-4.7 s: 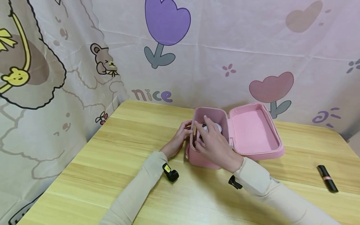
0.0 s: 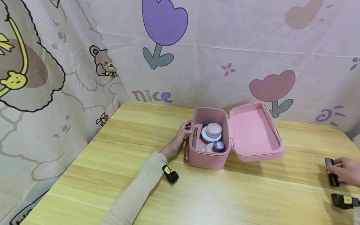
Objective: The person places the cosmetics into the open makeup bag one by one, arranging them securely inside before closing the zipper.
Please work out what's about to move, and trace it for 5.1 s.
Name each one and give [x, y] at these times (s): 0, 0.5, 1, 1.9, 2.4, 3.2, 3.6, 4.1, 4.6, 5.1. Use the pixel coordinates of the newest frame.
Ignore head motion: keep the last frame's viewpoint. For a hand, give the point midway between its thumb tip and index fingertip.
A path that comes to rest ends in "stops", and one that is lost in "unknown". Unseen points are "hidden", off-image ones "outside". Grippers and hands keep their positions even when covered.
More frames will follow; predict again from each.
black makeup stick with pink band: hidden [324, 154] [321, 142] [312, 125] [281, 123] [225, 133] [213, 138] [200, 144] stops

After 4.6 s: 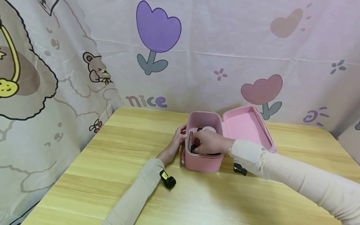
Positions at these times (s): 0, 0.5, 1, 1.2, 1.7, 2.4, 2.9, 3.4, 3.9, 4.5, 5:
pink makeup case with silver handle: [204, 143] [204, 143] [204, 143] [204, 143] [204, 143] [204, 143] [206, 142] [210, 138] [212, 139] [211, 140] [217, 141]
left hand: [184, 130] [184, 130] [183, 130] [184, 130] [184, 130] [183, 132] [183, 130] [187, 130] [191, 129] [187, 127] [194, 135]
right hand: [191, 150] [194, 144] [199, 131] [210, 121] [253, 118] [265, 139] [255, 131] [224, 132] [200, 137] [206, 138] [227, 148]

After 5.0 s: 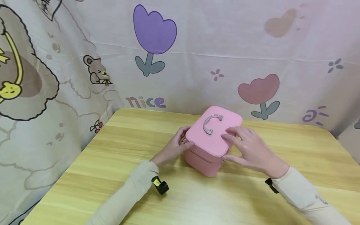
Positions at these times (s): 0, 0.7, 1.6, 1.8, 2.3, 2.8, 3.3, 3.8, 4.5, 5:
pink makeup case with silver handle: [212, 141] [221, 144] [222, 142] [221, 143] [220, 143] [217, 144] stops
left hand: [190, 134] [196, 136] [204, 143] [203, 144] [202, 148] [202, 153] [194, 156] [200, 161] [207, 164] [209, 165]
right hand: [221, 147] [221, 170] [222, 178] [215, 177] [204, 175] [209, 181] [226, 182] [227, 183] [220, 182] [211, 184]

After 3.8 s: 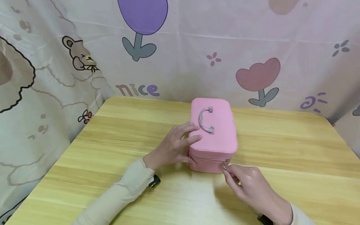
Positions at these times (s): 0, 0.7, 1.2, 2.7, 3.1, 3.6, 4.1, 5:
pink makeup case with silver handle: [213, 135] [213, 135] [212, 136] [210, 135] [210, 136] [208, 137] [205, 139] [208, 142]
left hand: [195, 154] [203, 157] [204, 159] [197, 139] [196, 140] [199, 143] [202, 147] [174, 133]
right hand: [224, 178] [216, 178] [206, 179] [222, 178] [216, 179] [214, 180] [215, 178] [243, 173]

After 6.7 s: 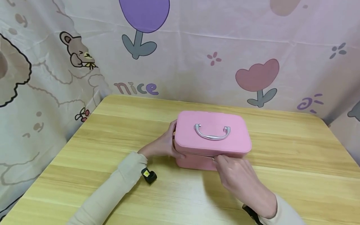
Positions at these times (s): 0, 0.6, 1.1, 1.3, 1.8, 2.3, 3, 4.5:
left hand: [180, 138] [179, 137] [178, 138] [178, 138] [178, 138] [178, 127] [183, 148] [189, 150]
right hand: [215, 169] [201, 167] [188, 165] [182, 163] [187, 170] [204, 178] [234, 184] [214, 190]

